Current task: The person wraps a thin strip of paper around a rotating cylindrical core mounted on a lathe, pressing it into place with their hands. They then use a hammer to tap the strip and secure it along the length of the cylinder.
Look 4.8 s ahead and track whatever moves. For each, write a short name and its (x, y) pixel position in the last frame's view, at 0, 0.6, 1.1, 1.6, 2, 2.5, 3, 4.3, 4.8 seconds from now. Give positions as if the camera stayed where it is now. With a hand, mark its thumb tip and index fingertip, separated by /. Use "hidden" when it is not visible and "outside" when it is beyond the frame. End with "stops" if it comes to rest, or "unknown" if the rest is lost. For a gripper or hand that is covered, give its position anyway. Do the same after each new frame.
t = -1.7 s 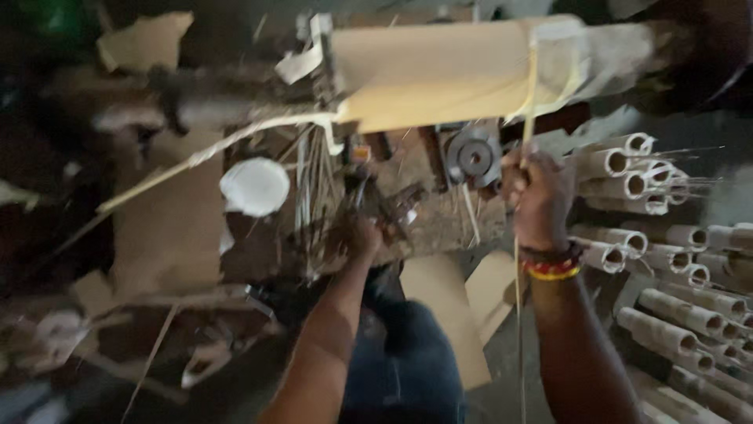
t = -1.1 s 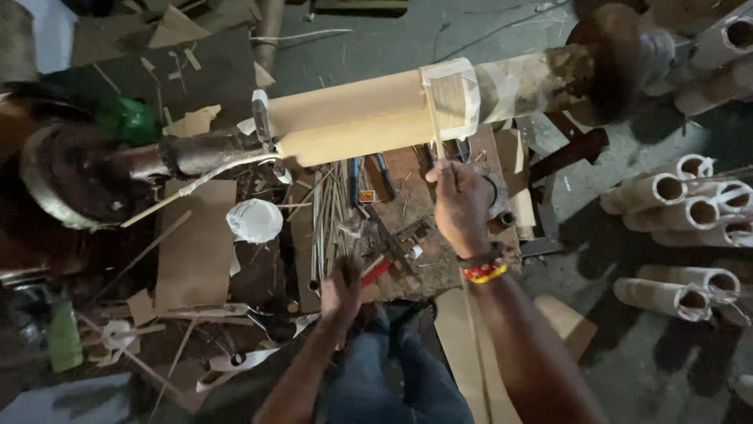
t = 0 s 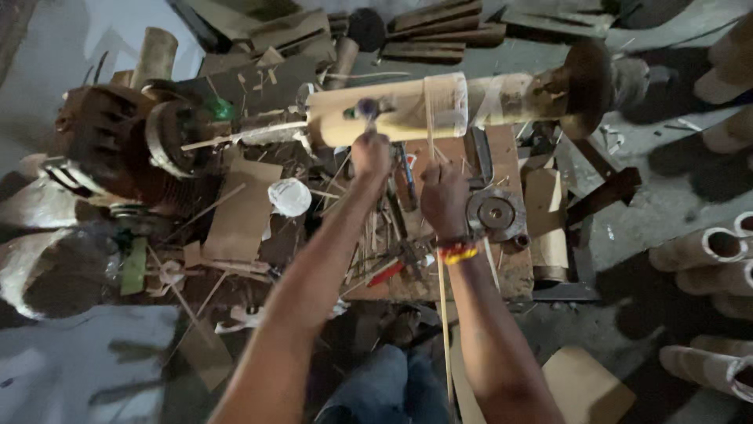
thin paper-covered strip: (432, 147) (428, 190) (420, 188) (421, 189) (420, 192) (425, 198) (413, 207) (477, 250) (445, 234)
small hammer: (369, 121) (397, 122) (384, 122) (374, 109) (390, 112) (386, 105) (371, 117) (389, 261) (378, 248)
left hand: (376, 121)/(382, 135) (390, 128)/(394, 139) (387, 133)/(391, 144) (384, 126)/(386, 135) (388, 121)/(391, 130) (391, 123)/(393, 129) (381, 131)/(384, 139) (406, 283)/(395, 267) (291, 327)/(283, 317)
right hand: (430, 166)/(426, 175) (427, 237)/(424, 248) (422, 244)/(421, 255) (422, 258)/(421, 267) (421, 257)/(419, 268) (421, 275)/(421, 285) (411, 277)/(411, 287) (455, 308)/(451, 314) (443, 288)/(441, 301)

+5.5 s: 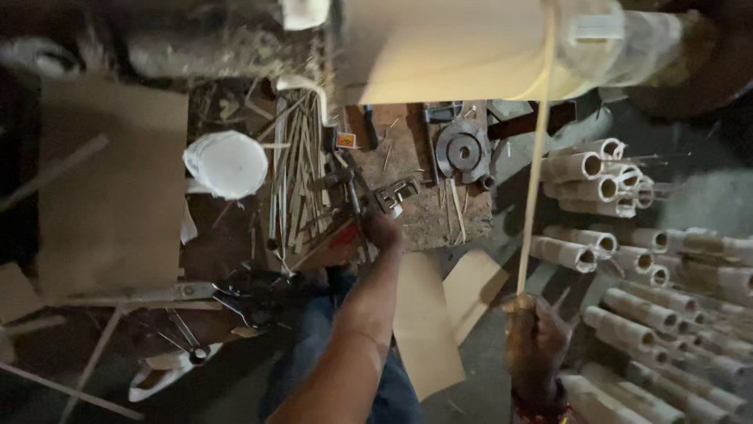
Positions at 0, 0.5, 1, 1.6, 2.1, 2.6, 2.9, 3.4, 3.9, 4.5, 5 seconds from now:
thin paper-covered strip: (533, 194) (517, 196) (513, 194) (523, 195) (520, 191) (524, 202) (524, 185) (514, 197) (510, 177) (505, 210) (492, 186)
flat metal file: (367, 194) (429, 216) (477, 57) (497, 25) (465, 49) (502, 59) (482, 38) (478, 52) (500, 47) (488, 49) (482, 34)
left hand: (396, 229)/(383, 223) (399, 251)/(402, 243) (479, 107)/(477, 102) (458, 106)/(463, 97) (480, 115)/(481, 119) (475, 125)/(479, 124) (471, 122)/(468, 114) (463, 123)/(456, 106) (471, 124)/(458, 101) (469, 127)/(441, 100) (462, 126)/(451, 108)
right hand: (526, 305)/(511, 314) (519, 298)/(509, 304) (516, 301)/(509, 304) (518, 291)/(514, 299) (518, 271)/(507, 282) (527, 281)/(512, 286) (523, 263)/(507, 274) (512, 286)/(500, 290) (513, 244)/(490, 256) (507, 308)/(491, 308) (492, 276)/(487, 289)

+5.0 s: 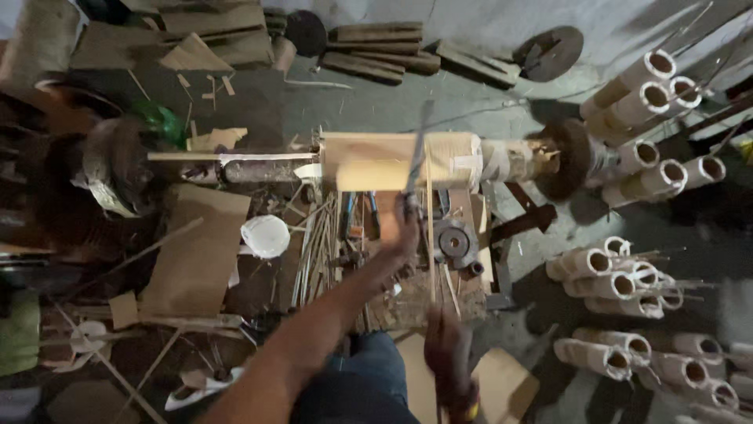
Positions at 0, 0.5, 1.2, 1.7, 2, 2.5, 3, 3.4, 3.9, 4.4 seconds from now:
thin paper-covered strip: (432, 247) (435, 265) (435, 265) (436, 258) (428, 242) (438, 268) (427, 245) (429, 263) (431, 254) (427, 257)
flat metal file: (418, 153) (403, 159) (402, 158) (421, 155) (423, 153) (420, 160) (414, 157) (420, 155) (404, 160) (417, 166)
left hand: (416, 211)/(410, 200) (412, 215)/(417, 206) (417, 206)/(414, 197) (414, 209)/(411, 201) (413, 204)/(408, 191) (431, 208)/(423, 192) (433, 224)/(422, 207) (420, 218)/(403, 199) (418, 213)/(419, 213) (414, 217)/(410, 211)
right hand: (435, 318)/(435, 333) (441, 345)/(433, 358) (437, 343)/(435, 356) (441, 334)/(436, 346) (433, 303)/(428, 315) (447, 361)/(445, 372) (429, 309)/(425, 320) (432, 346)/(429, 354) (432, 322)/(426, 332) (433, 317)/(431, 331)

